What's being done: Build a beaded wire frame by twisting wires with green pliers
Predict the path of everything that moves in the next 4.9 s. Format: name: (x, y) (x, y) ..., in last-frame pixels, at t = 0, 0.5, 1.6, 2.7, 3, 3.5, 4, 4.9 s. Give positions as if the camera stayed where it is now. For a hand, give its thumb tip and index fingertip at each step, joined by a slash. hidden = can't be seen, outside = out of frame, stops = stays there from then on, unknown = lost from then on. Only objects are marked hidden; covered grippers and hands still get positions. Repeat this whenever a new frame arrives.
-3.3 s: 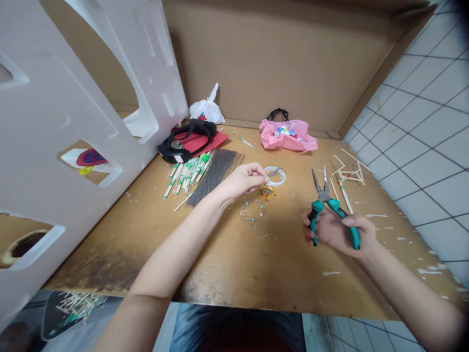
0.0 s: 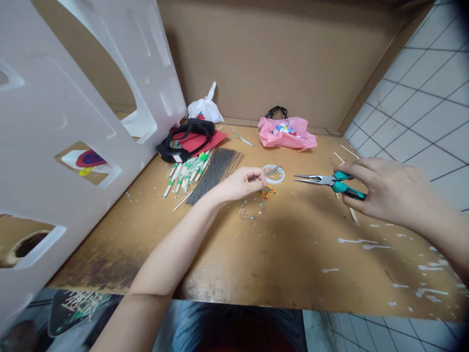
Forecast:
green-handled needle-nose pliers: (328, 181) (304, 193) (295, 192) (295, 193) (294, 193) (295, 192) (295, 192) (308, 197)
short thin wire piece: (265, 183) (267, 190) (264, 194) (264, 193) (263, 193) (263, 193) (263, 193) (270, 186)
right hand: (344, 188)/(342, 175) (319, 192)/(315, 184) (313, 187)/(308, 182) (313, 186)/(307, 181) (313, 188)/(304, 182) (312, 188)/(303, 180) (311, 190)/(305, 183) (317, 208)/(312, 202)

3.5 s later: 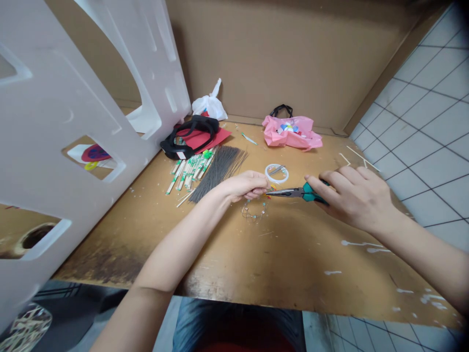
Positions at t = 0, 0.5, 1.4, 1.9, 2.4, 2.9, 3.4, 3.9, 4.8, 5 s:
green-handled needle-nose pliers: (300, 193) (300, 193) (313, 197) (300, 207) stops
short thin wire piece: (267, 193) (267, 193) (275, 185) (276, 190) (277, 188) (275, 186) (275, 186) (262, 199) (254, 202) hidden
left hand: (269, 189)/(261, 188) (269, 188)/(262, 189) (277, 186)/(270, 190) (277, 189)/(271, 194) (272, 192)/(270, 197) (252, 189)/(249, 187) (249, 203)/(246, 202) (249, 209)/(252, 202) (249, 214)/(257, 205) (256, 215)/(260, 201)
right hand: (318, 189)/(309, 181) (317, 191)/(311, 184) (321, 209)/(316, 203) (303, 215)/(305, 208) (284, 185)/(277, 190) (278, 185)/(276, 188) (277, 186)/(277, 188) (265, 201)/(262, 204) (259, 204)/(255, 206) (260, 204)/(256, 207)

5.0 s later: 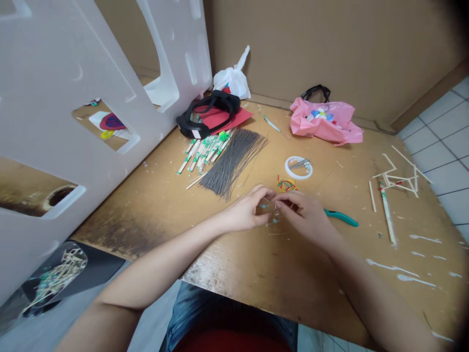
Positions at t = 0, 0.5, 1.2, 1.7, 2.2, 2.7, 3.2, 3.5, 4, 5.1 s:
left hand: (270, 214)/(278, 199) (274, 200)/(268, 201) (269, 188)/(263, 190) (266, 192)/(264, 194) (272, 197)/(269, 196) (271, 198)/(274, 194) (266, 200)/(277, 201) (265, 204)/(273, 208) (267, 205)/(275, 207) (276, 202)/(275, 203)
right hand: (278, 203)/(272, 205) (284, 194)/(282, 187) (279, 200)/(280, 198) (279, 199)/(282, 200) (279, 201)/(280, 201) (279, 204)/(281, 202) (284, 208)/(281, 205) (284, 209)/(278, 205) (283, 208)/(277, 206) (272, 208)/(274, 207)

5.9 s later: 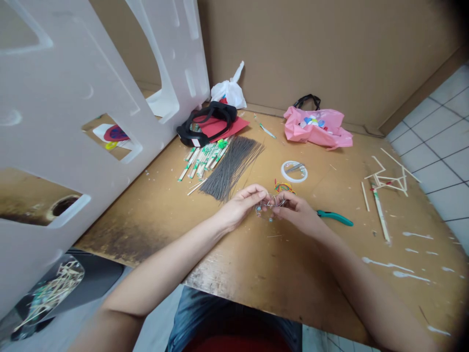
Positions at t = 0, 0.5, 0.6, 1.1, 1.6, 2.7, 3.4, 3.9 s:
green-handled needle-nose pliers: (320, 213) (320, 213) (320, 213) (320, 213) (320, 213) (312, 213) (321, 228) (309, 223)
beaded wire frame: (267, 207) (265, 215) (264, 215) (260, 215) (260, 219) (265, 223) stops
left hand: (268, 194)/(268, 199) (269, 205)/(266, 202) (269, 205)/(265, 202) (265, 193)/(261, 198) (270, 200)/(268, 209) (270, 210)/(271, 206) (274, 214)/(273, 210) (276, 217)/(275, 213)
right hand: (271, 209)/(276, 208) (269, 212)/(275, 211) (269, 212)/(274, 212) (266, 211)/(267, 212) (267, 219)/(268, 218) (326, 240)/(327, 212) (340, 242)/(330, 223) (327, 234)/(323, 222)

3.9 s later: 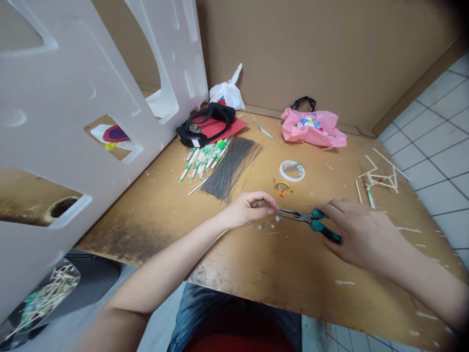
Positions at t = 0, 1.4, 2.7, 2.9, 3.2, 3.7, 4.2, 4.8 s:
green-handled needle-nose pliers: (309, 218) (307, 222) (318, 218) (316, 217) (316, 214) (306, 214) (302, 217) (301, 214)
beaded wire frame: (267, 217) (266, 219) (276, 204) (275, 204) (272, 201) (271, 203) (268, 203) (270, 207)
left hand: (277, 213)/(276, 210) (276, 215)/(274, 212) (270, 193)/(271, 200) (271, 194)/(269, 202) (272, 192)/(269, 202) (274, 195)/(269, 203) (272, 192)/(267, 199) (272, 194)/(266, 209)
right hand: (325, 228)/(321, 218) (332, 235)/(322, 227) (338, 235)/(332, 230) (336, 234)/(329, 228) (335, 232)/(327, 218) (320, 229)/(314, 213) (317, 233)/(310, 218) (312, 228)/(309, 212)

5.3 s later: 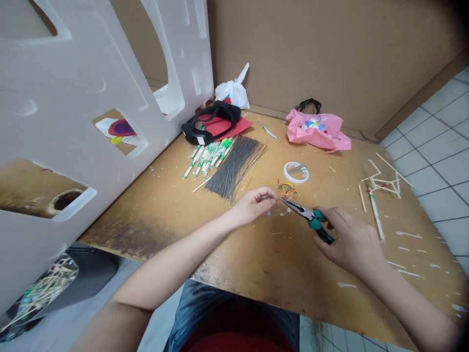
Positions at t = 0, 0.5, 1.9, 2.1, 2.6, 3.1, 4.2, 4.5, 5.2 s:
green-handled needle-nose pliers: (309, 215) (309, 213) (312, 214) (309, 217) (310, 211) (309, 208) (298, 199) (282, 221) (315, 204)
left hand: (279, 201)/(276, 203) (279, 201)/(278, 203) (280, 205)/(281, 202) (278, 202)/(279, 198) (276, 201)/(279, 197) (282, 199)/(277, 198) (274, 185)/(272, 192) (273, 184)/(272, 191) (282, 200)/(279, 198)
right hand: (318, 228)/(316, 211) (317, 223)/(319, 207) (322, 222)/(326, 205) (321, 230)/(316, 211) (317, 222)/(319, 203) (315, 223)/(310, 204) (292, 217)/(285, 196) (290, 227)/(277, 205) (303, 219)/(296, 200)

